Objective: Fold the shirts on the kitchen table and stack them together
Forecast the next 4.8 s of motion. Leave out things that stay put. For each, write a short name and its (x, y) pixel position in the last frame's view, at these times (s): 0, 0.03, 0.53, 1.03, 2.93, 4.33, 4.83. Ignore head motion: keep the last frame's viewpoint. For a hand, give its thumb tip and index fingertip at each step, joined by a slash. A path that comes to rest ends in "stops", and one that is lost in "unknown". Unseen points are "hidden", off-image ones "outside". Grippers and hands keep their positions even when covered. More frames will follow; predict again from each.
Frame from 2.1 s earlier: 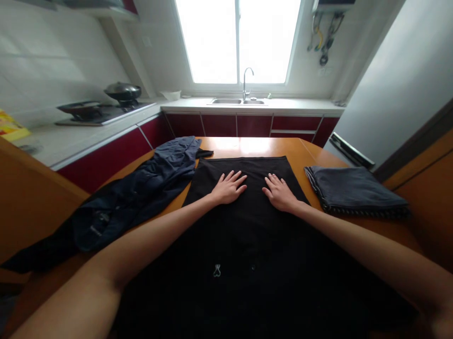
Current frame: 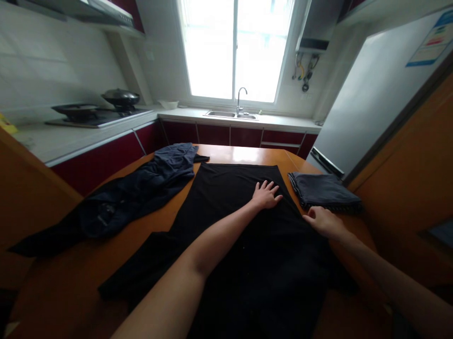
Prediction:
black polo shirt: (242, 234) (243, 234) (243, 231) (243, 231) (243, 233) (243, 224) (243, 224)
left hand: (283, 195)/(278, 186) (283, 194)/(278, 185) (262, 177)/(265, 171) (236, 176)/(236, 169) (239, 176)/(236, 170) (217, 240)/(221, 220) (228, 293)/(241, 262)
right hand: (302, 217)/(306, 221) (303, 215)/(306, 218) (263, 191)/(263, 182) (247, 174)/(249, 167) (274, 159)/(278, 162) (271, 227)/(268, 211) (286, 245)/(277, 230)

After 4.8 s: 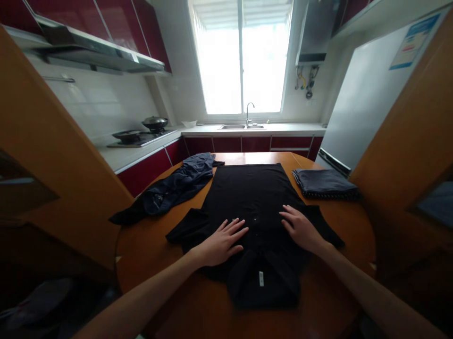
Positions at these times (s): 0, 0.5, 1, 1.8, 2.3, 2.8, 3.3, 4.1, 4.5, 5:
black polo shirt: (253, 209) (253, 208) (257, 214) (259, 214) (259, 216) stops
left hand: (242, 247)/(251, 229) (244, 244)/(252, 228) (241, 258)/(253, 241) (216, 210)/(218, 204) (193, 225)/(182, 227) (199, 223)/(198, 213) (211, 204)/(212, 193) (212, 205)/(209, 209) (214, 210)/(211, 211) (211, 211)/(210, 209)
right hand: (286, 219)/(280, 210) (321, 221)/(322, 222) (336, 231)/(339, 227) (273, 207)/(274, 199) (274, 208)/(275, 200) (274, 209)/(275, 200) (274, 208)/(275, 200) (275, 209)/(275, 200) (275, 208)/(275, 200) (222, 212)/(222, 205)

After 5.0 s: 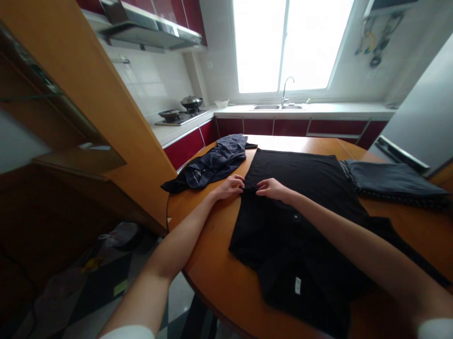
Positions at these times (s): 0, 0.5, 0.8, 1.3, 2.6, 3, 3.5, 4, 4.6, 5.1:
left hand: (244, 191)/(243, 190) (241, 191)/(244, 190) (241, 191)/(244, 190) (245, 188)/(242, 191) (256, 216)/(261, 197) (235, 249)/(247, 240) (236, 214)/(238, 216) (248, 188)/(243, 191) (251, 191)/(257, 185) (254, 196)/(253, 184)
right hand: (256, 194)/(255, 187) (254, 203)/(255, 202) (256, 209)/(256, 204) (265, 198)/(261, 193) (259, 201)/(254, 189) (257, 200)/(253, 189) (254, 200)/(251, 189) (254, 201)/(251, 189) (262, 195)/(258, 190) (262, 195)/(258, 188)

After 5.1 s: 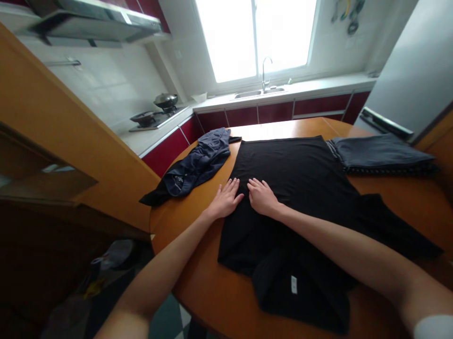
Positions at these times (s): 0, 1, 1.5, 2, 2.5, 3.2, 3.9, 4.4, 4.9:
left hand: (242, 194)/(240, 181) (219, 255)/(223, 256) (221, 218)/(224, 223) (240, 216)/(243, 197) (229, 189)/(232, 177) (247, 197)/(249, 179) (364, 268)/(389, 248) (362, 272)/(385, 247) (360, 266)/(389, 240)
right hand: (250, 193)/(246, 185) (249, 193)/(244, 183) (243, 198)/(237, 189) (245, 198)/(240, 186) unknown

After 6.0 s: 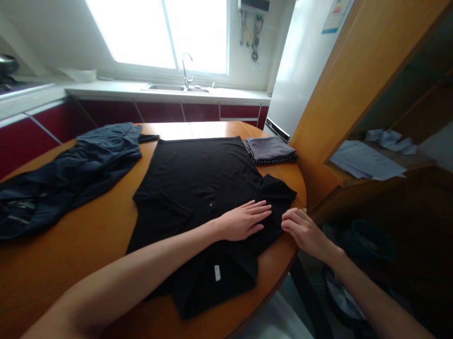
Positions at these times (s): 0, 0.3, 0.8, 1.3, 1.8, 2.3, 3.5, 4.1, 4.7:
left hand: (263, 228)/(275, 214) (264, 237)/(277, 223) (264, 237)/(276, 223) (253, 189)/(257, 185) (249, 201)/(254, 191) (245, 203)/(250, 187) (242, 198)/(247, 191) (237, 200)/(246, 195) (246, 187)/(248, 183)
right hand: (285, 226)/(281, 232) (285, 202)/(282, 201) (269, 188)/(272, 187) (266, 179)/(263, 178) (257, 171)/(254, 175) (259, 175)/(257, 176) (262, 169)/(262, 173) (259, 173)/(259, 177) (266, 167)/(264, 170)

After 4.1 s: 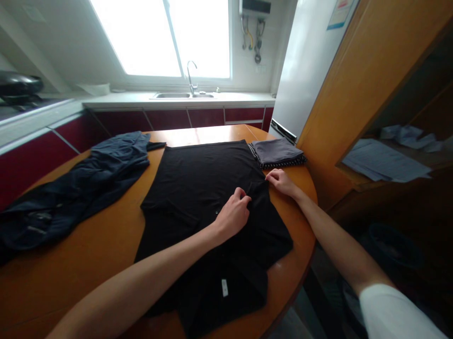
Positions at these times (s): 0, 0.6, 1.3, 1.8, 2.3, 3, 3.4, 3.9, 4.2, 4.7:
left hand: (244, 207)/(253, 202) (253, 192)/(255, 189) (259, 182)/(255, 183) (184, 162)/(189, 155) (185, 216)/(191, 203) unknown
right hand: (266, 177)/(266, 182) (273, 171)/(271, 174) (271, 256)/(262, 222) (254, 186)/(253, 176) (236, 211)/(238, 189) (236, 211)/(233, 194) unknown

